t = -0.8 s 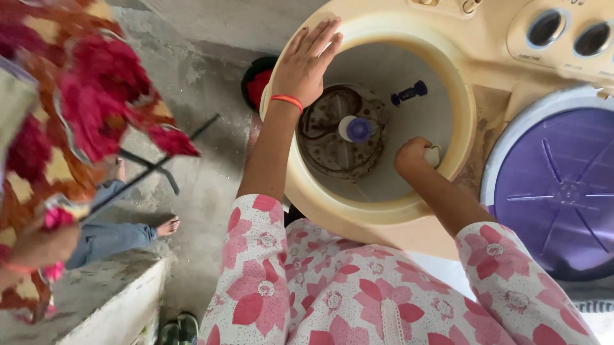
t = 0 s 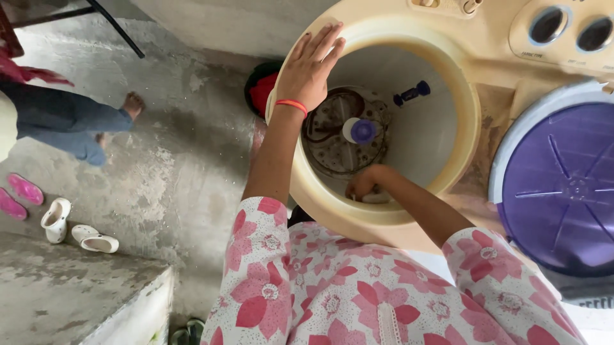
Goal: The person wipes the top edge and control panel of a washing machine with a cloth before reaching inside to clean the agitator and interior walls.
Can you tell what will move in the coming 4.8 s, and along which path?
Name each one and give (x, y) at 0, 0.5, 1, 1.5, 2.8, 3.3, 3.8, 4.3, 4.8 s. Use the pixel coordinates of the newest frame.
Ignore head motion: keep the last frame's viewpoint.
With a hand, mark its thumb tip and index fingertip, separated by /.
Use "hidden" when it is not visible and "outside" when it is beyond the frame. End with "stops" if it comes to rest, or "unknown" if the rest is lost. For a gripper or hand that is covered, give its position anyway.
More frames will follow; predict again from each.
small off-white cleaning cloth: (375, 197) (350, 190) (356, 187) (319, 146) (350, 187) (319, 161) (346, 187) (319, 161) (342, 182)
right hand: (360, 205)/(350, 202) (331, 188)/(321, 185) (335, 189)/(323, 189) (305, 126)/(299, 122) (328, 188)/(319, 189) (302, 143)/(293, 137) (327, 185)/(317, 188) (304, 143)/(297, 143) (322, 175)/(321, 179)

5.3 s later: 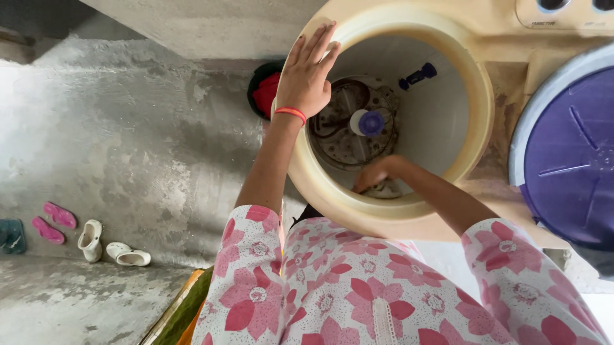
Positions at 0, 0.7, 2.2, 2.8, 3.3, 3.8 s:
small off-white cleaning cloth: (385, 190) (330, 176) (461, 127) (457, 73) (466, 101) (462, 130)
right hand: (352, 195)/(353, 197) (326, 178)/(315, 169) (445, 118)/(445, 103) (439, 93)/(434, 77) (448, 121)/(445, 97) (442, 129)/(443, 116)

